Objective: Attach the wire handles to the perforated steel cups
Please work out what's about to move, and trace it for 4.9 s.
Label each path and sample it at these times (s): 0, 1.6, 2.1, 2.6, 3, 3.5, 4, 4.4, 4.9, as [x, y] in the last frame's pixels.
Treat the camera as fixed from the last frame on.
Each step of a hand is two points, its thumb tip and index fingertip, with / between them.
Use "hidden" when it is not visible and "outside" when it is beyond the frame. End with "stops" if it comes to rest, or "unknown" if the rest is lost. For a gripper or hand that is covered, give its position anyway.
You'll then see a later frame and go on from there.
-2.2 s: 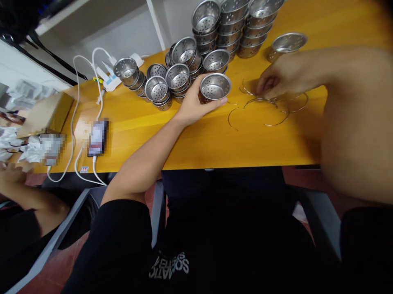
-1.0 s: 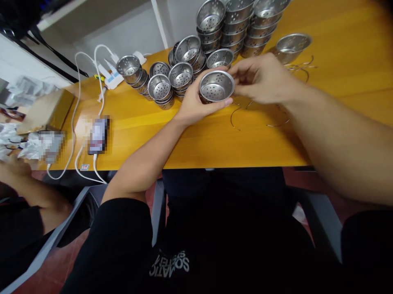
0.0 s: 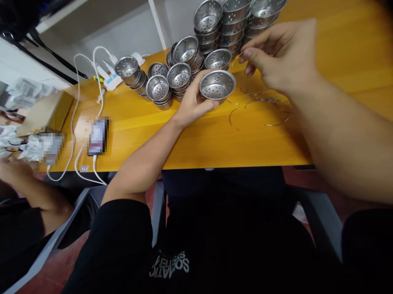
curved wire handle: [237, 57] [229, 68] [227, 76] [223, 84] [224, 87] [222, 89] [221, 87] [214, 91] [222, 86]
left hand: [216, 103]/[218, 73] [221, 97]/[219, 69] [227, 103]/[219, 69] [223, 98]/[221, 76] [227, 105]/[222, 72] [227, 102]/[221, 69] [223, 99]/[212, 66] [222, 99]/[212, 66] [223, 91]/[218, 66]
right hand: [240, 50]/[241, 57] [229, 72]/[228, 73] [229, 81]/[225, 80] [222, 84]/[220, 87] [225, 90]/[227, 85] [222, 93]/[225, 84] [228, 91]/[219, 89] [222, 103]/[210, 94] [226, 93]/[222, 86]

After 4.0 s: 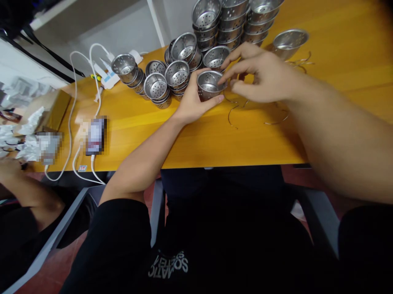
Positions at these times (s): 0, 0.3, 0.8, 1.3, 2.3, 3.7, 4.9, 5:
perforated steel cup: [211, 84] [210, 84] [213, 79] [242, 25] [219, 50] stops
perforated steel cup: [289, 42] [289, 42] [289, 42] [286, 39] [284, 35] [215, 85] stops
curved wire handle: [219, 85] [213, 90] [220, 84] hidden hidden hidden hidden hidden
left hand: [222, 97]/[210, 64] [221, 97]/[211, 64] [222, 90]/[216, 63] [226, 101]/[223, 88] [223, 105]/[225, 94] [221, 100]/[215, 69] [224, 99]/[217, 68] [225, 98]/[216, 66]
right hand: [226, 89]/[217, 88] [220, 101]/[208, 92] [224, 91]/[220, 84] [246, 44]/[244, 38] [267, 31]/[280, 4] [254, 64]/[248, 49] unknown

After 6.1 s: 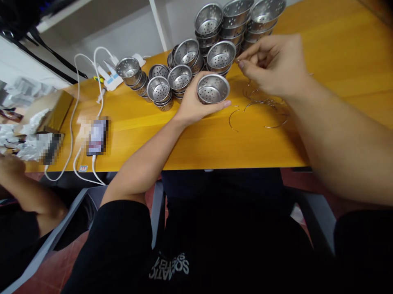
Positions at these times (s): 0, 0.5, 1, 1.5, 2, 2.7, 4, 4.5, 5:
perforated steel cup: [212, 90] [214, 85] [211, 84] [217, 86] [217, 89] [214, 89] [214, 84] [218, 84] [213, 65]
curved wire handle: [236, 63] [237, 59] [235, 60] [225, 73] [221, 77] [221, 88] [217, 90] hidden hidden
left hand: [225, 106]/[217, 71] [221, 98]/[215, 62] [223, 99]/[211, 63] [226, 102]/[218, 67] [229, 108]/[218, 74] [223, 104]/[218, 73] [226, 94]/[219, 65] [227, 96]/[217, 67] [220, 89]/[216, 45]
right hand: [239, 67]/[237, 61] [240, 62]/[236, 64] [237, 62]/[236, 64] [223, 79]/[223, 79] [221, 84]/[220, 80] [223, 95]/[225, 85] [225, 98]/[214, 89] [243, 66]/[234, 55] [247, 55]/[239, 62]

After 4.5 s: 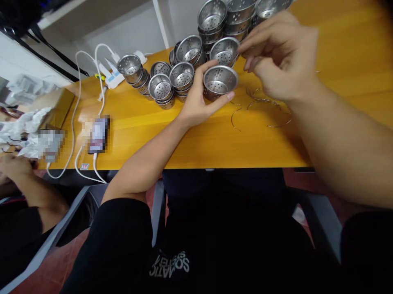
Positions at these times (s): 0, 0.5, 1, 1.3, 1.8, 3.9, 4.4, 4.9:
perforated steel cup: [220, 82] [216, 62] [178, 62] [176, 62] [178, 68] [166, 66] stops
stack of perforated steel cups: [262, 30] [262, 30] [262, 30] [262, 30] [262, 30] hidden [273, 42] hidden
perforated steel cup: [272, 7] [272, 7] [272, 7] [272, 7] [272, 7] hidden [299, 5] [268, 44]
perforated steel cup: hidden hidden hidden hidden hidden hidden [289, 18] [250, 64]
left hand: [230, 94]/[220, 64] [223, 87]/[219, 41] [184, 76]/[180, 46] [183, 77]/[175, 52] [185, 80]/[184, 50] [223, 105]/[224, 102] [223, 105]/[223, 103] [227, 107]/[226, 78]
right hand: [246, 63]/[237, 51] [251, 52]/[243, 59] [248, 54]/[239, 64] [244, 57]/[237, 65] [245, 58]/[236, 66] unknown

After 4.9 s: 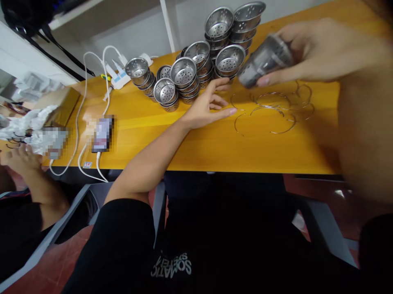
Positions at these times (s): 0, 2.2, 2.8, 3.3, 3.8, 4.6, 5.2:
perforated steel cup: [274, 54] [229, 81] [253, 57] [251, 75] stops
perforated steel cup: [255, 70] [219, 89] [219, 93] [217, 90] [215, 89] [218, 87] [213, 87]
left hand: [231, 111]/[231, 83] [214, 104]/[214, 84] [224, 105]/[218, 82] [227, 102]/[215, 80] [224, 100]/[214, 77] [228, 102]/[219, 74] [227, 101]/[220, 73]
right hand: [260, 92]/[256, 68] [226, 100]/[223, 82] [241, 84]/[252, 52] [243, 89]/[256, 62] unknown

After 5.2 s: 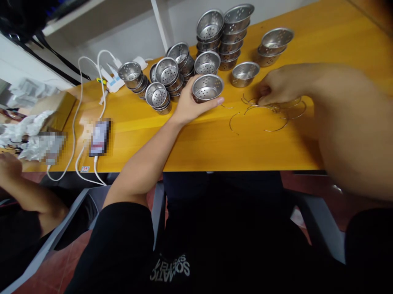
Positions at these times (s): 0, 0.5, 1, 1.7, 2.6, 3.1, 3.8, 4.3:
curved wire handle: [252, 105] [248, 87] [240, 79] [239, 86] [229, 78] [228, 80] [230, 82] [229, 78]
left hand: [221, 101]/[213, 74] [219, 105]/[210, 70] [219, 101]/[211, 71] [221, 101]/[211, 80] [220, 104]/[207, 84] [220, 103]/[206, 84] [224, 97]/[212, 86] [221, 98]/[207, 83]
right hand: [259, 106]/[261, 97] [258, 94]/[252, 81] [248, 87]/[246, 76] [247, 91]/[244, 81] [236, 89]/[228, 76] [234, 82]/[228, 81] [235, 77]/[229, 80] [235, 75]/[228, 77]

